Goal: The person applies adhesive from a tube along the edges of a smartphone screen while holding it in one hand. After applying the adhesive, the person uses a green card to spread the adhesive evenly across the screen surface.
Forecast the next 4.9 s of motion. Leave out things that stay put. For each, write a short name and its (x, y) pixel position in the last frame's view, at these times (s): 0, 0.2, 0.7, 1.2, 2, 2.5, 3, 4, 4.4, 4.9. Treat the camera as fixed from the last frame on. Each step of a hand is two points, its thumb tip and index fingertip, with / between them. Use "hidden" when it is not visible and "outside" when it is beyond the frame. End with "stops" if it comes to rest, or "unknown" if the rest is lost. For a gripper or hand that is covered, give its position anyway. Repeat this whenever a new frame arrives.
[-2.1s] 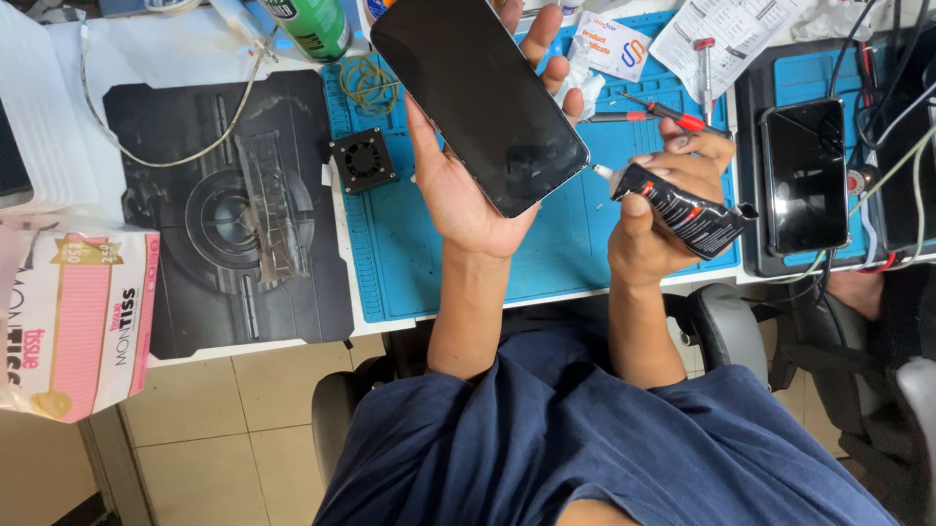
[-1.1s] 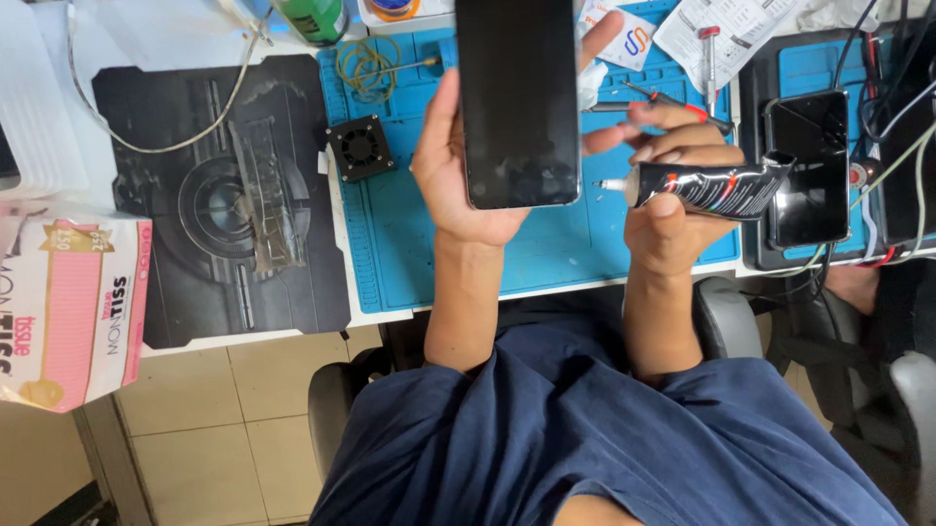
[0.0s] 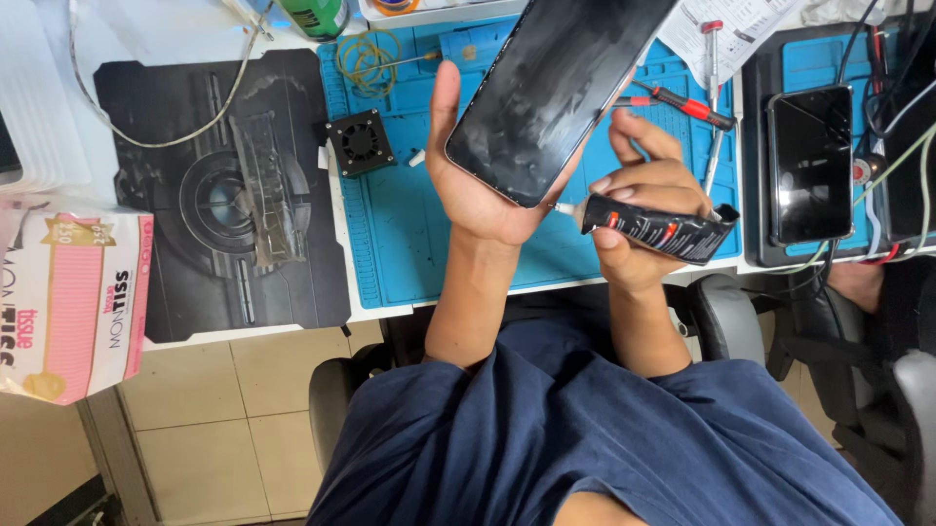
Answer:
large black smartphone with smudged screen: (560, 73) (553, 69) (548, 71) (548, 70) (557, 74) (563, 77) (569, 79) (576, 86) (574, 85) (566, 92)
black adhesive tube with white nozzle: (654, 229) (648, 225) (630, 230) (631, 230) (638, 230) (642, 231) (646, 233) (699, 220) (675, 222) (660, 237)
left hand: (442, 71)/(549, 57) (439, 75)/(547, 58) (432, 77)/(545, 59) (433, 85)/(540, 68) (442, 93)/(545, 67) (439, 60)/(571, 40) (443, 74)/(552, 60) (453, 105)/(563, 66) (447, 95)/(544, 64) (452, 106)/(525, 84)
right hand: (601, 226)/(622, 189) (594, 224)/(613, 189) (577, 225)/(596, 194) (581, 224)/(602, 192) (585, 225)/(608, 193) (589, 223)/(613, 191) (590, 222)/(614, 192) (646, 218)/(671, 180) (621, 227)/(650, 185) (610, 241)/(635, 200)

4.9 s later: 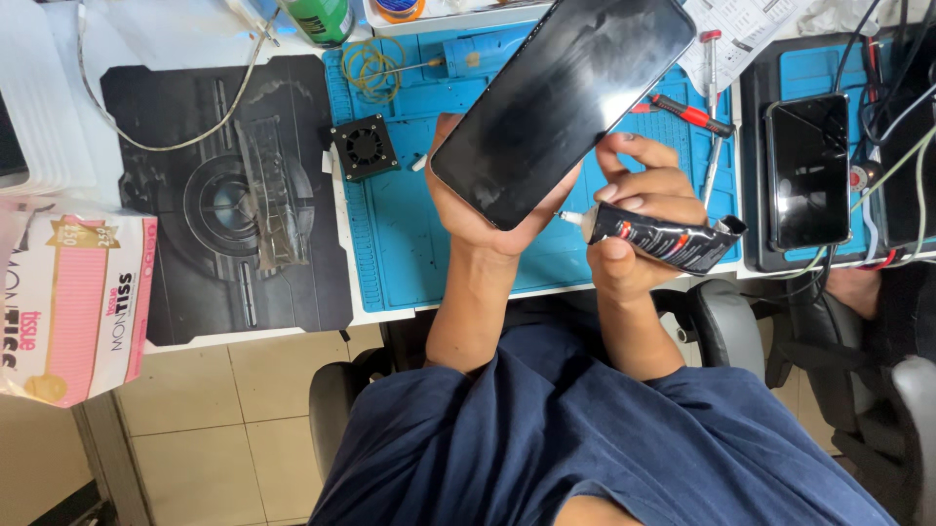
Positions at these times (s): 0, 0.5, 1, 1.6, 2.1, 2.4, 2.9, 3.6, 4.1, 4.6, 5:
black adhesive tube with white nozzle: (657, 238) (636, 239) (616, 231) (622, 227) (621, 231) (623, 230) (626, 230) (643, 225) (638, 226) (647, 226) (653, 221)
left hand: (450, 110)/(522, 88) (441, 131)/(529, 88) (446, 130)/(527, 109) (443, 133)/(534, 88) (445, 134)/(541, 98) (449, 135)/(537, 100) (448, 133)/(532, 96) (440, 137)/(534, 95) (449, 135)/(534, 98) (457, 133)/(544, 100) (452, 143)/(542, 107)
right hand: (607, 242)/(632, 202) (579, 232)/(607, 200) (558, 223)/(584, 191) (560, 217)/(589, 190) (562, 217)/(590, 190) (564, 214)/(593, 189) (566, 215)/(598, 188) (576, 211)/(613, 183) (577, 209)/(610, 182) (585, 207)/(615, 181) (593, 205)/(621, 179)

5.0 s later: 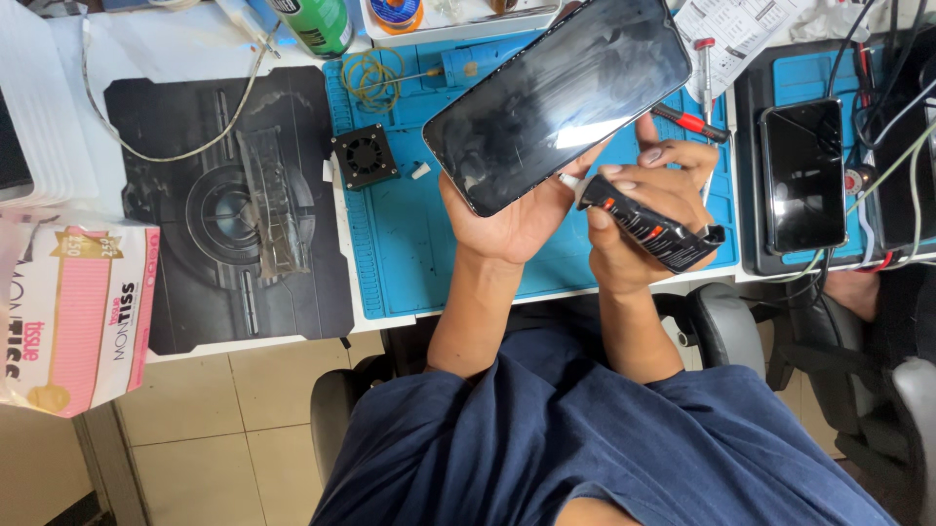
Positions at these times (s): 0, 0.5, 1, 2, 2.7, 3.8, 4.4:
black adhesive tube with white nozzle: (645, 224) (643, 226) (654, 222) (665, 217) (662, 220) (681, 213) (690, 210)
left hand: (449, 150)/(535, 114) (442, 149)/(534, 106) (440, 153)/(529, 101) (440, 149)/(525, 101) (442, 152)/(525, 102) (448, 150)/(528, 100) (443, 156)/(530, 95)
right hand: (586, 208)/(614, 183) (588, 207)/(617, 182) (597, 210)/(626, 183) (606, 203)/(636, 177) (609, 204)/(641, 180) (620, 198)/(647, 172) (631, 193)/(651, 167)

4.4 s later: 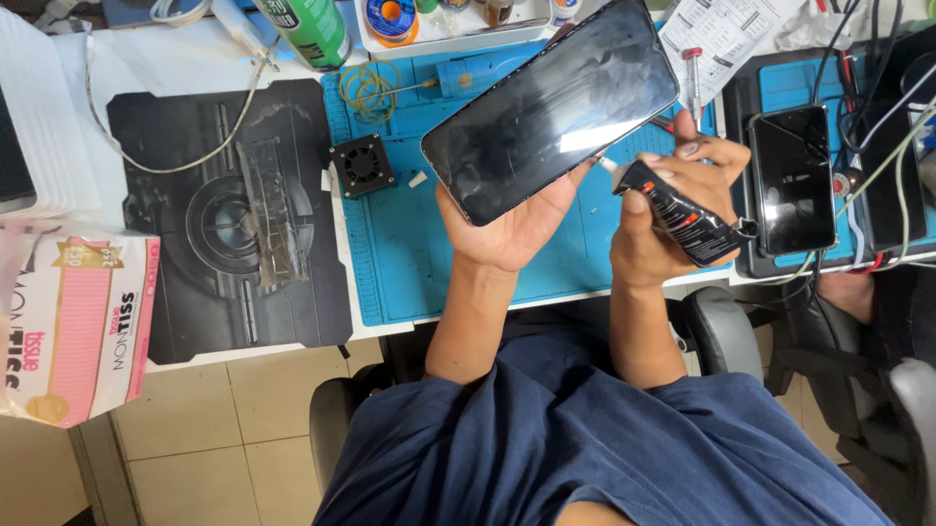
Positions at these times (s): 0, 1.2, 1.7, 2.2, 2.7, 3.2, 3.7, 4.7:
large black smartphone with smudged screen: (550, 110) (552, 113) (555, 113) (556, 113) (556, 113) (556, 113) (557, 114) (545, 132)
black adhesive tube with white nozzle: (679, 212) (680, 215) (695, 211) (700, 210) (700, 209) (700, 209) (709, 209) (762, 129)
left hand: (438, 163)/(522, 104) (437, 171)/(523, 101) (439, 168)/(526, 100) (441, 165)/(528, 101) (445, 162)/(530, 101) (442, 166)/(530, 101) (443, 167)/(529, 104) (402, 117)/(571, 40)
right hand: (621, 196)/(641, 171) (627, 195)/(651, 170) (639, 192)/(660, 167) (647, 186)/(665, 165) (648, 187)/(669, 162) (652, 185)/(671, 160) (658, 184)/(676, 160) (759, 133)/(717, 99)

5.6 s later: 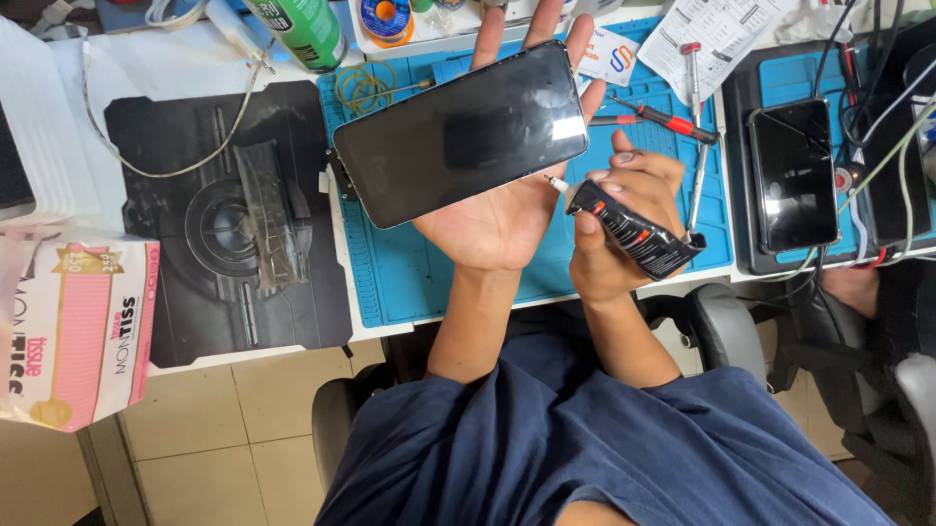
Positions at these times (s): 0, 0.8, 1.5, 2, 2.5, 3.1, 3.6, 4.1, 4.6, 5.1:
black adhesive tube with white nozzle: (632, 229) (613, 231) (612, 231) (628, 225) (624, 229) (636, 225) (642, 224) (641, 225) (646, 226) (701, 160)
left hand: (389, 119)/(499, 3) (387, 122)/(498, 5) (387, 124)/(498, 6) (385, 123)/(497, 5) (386, 125)/(499, 8) (386, 122)/(498, 7) (384, 125)/(501, 10) (388, 121)/(501, 8) (387, 126)/(503, 11) (405, 105)/(530, 26)
right hand: (576, 215)/(602, 187) (559, 210)/(588, 186) (558, 209)/(588, 185) (572, 202)/(596, 182) (572, 204)/(599, 185) (579, 200)/(606, 182) (588, 200)/(613, 181) (592, 199)/(617, 182) (595, 203)/(621, 183) (675, 160)/(677, 121)

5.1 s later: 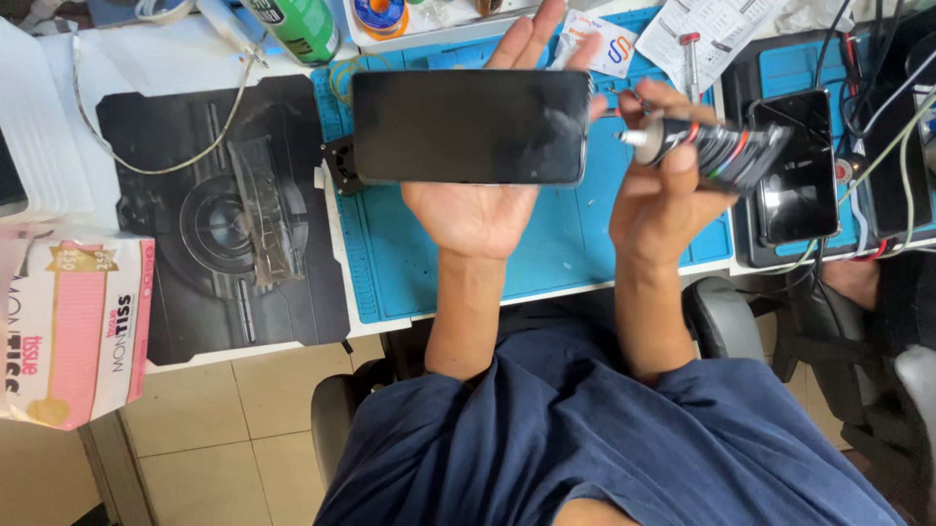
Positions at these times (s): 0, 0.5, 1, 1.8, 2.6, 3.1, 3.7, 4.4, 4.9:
large black smartphone with smudged screen: (469, 126) (485, 123) (471, 113) (463, 96) (458, 96) (461, 99) stops
black adhesive tube with white nozzle: (705, 150) (678, 122) (687, 112) (611, 243) (599, 259) (610, 255) (614, 253) (617, 252) (621, 248)
left hand: (401, 96)/(529, 13) (397, 97)/(546, 45) (378, 97)/(497, 6) (382, 89)/outside (385, 100)/(455, 5) stops
right hand: (679, 151)/(680, 111) (670, 117)/(650, 96) (705, 114)/(661, 94) (558, 236)/(589, 206) (545, 238)/(578, 219) (552, 235)/(582, 216) (558, 231)/(587, 213) (563, 229)/(592, 211) (569, 226)/(598, 207)

